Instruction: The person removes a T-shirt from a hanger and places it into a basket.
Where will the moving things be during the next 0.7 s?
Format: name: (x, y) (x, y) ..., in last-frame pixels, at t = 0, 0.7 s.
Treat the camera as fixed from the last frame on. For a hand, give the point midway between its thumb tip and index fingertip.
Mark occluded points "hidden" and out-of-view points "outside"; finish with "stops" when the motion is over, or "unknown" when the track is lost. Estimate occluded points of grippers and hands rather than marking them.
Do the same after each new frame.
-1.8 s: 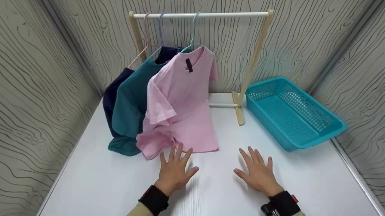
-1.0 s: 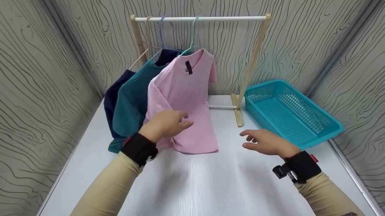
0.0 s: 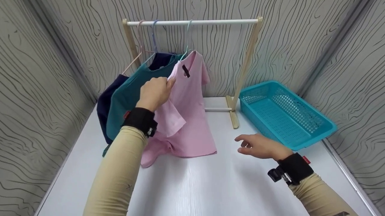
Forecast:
mint green hanger: (185, 53) (188, 39)
left hand: (177, 88) (167, 81)

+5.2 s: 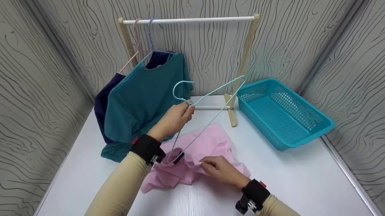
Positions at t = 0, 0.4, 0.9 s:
mint green hanger: (202, 113) (201, 105) (190, 88)
left hand: (199, 116) (199, 106) (195, 81)
right hand: (205, 169) (214, 177) (238, 174)

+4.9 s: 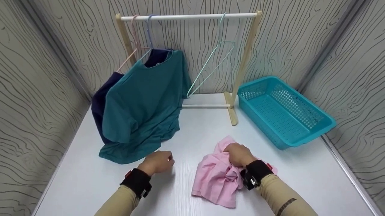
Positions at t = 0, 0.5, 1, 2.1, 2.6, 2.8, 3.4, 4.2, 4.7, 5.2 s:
pink T-shirt: (221, 175) (231, 155) (248, 111) hidden (268, 114) (269, 114) (281, 121) stops
left hand: (177, 167) (177, 170) (176, 172) (170, 177) (173, 175) (174, 172) (179, 163) (150, 136) (123, 97) (134, 89)
right hand: (233, 163) (245, 141) (269, 99) unknown

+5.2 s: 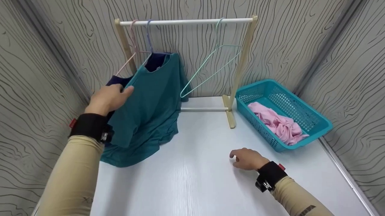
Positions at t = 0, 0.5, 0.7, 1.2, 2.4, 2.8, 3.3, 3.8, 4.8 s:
teal T-shirt: (146, 108) (153, 107) (153, 107) (151, 107) (137, 133) (145, 139) (181, 139) (215, 145) (209, 154)
blue hanger: (151, 53) (153, 53) (153, 53) (154, 49) (146, 101) (160, 122) (206, 128) (247, 116) (212, 127)
left hand: (132, 93) (149, 93) (147, 92) (142, 89) (121, 123) (132, 134) (176, 131) (213, 124) (214, 134)
right hand: (238, 168) (239, 169) (239, 170) (239, 171) (237, 170) (236, 165) (239, 148) (266, 142) (246, 144)

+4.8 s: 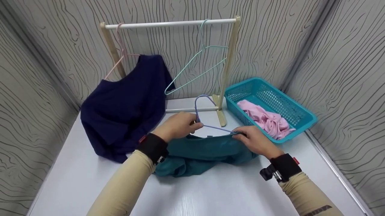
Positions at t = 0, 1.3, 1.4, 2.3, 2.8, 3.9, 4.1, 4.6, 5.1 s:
teal T-shirt: (202, 153) (194, 156) (194, 157) (199, 156) (198, 159) (194, 167) stops
blue hanger: (203, 125) (190, 125) (190, 124) (199, 120) (195, 119) (139, 100) (140, 87) (146, 64) (158, 63)
left hand: (205, 132) (183, 133) (184, 132) (199, 125) (196, 122) (138, 100) (140, 82) (148, 51) (156, 64)
right hand: (236, 141) (235, 149) (231, 152) (192, 182) (197, 183) (224, 162) (225, 161) (228, 160) (228, 162)

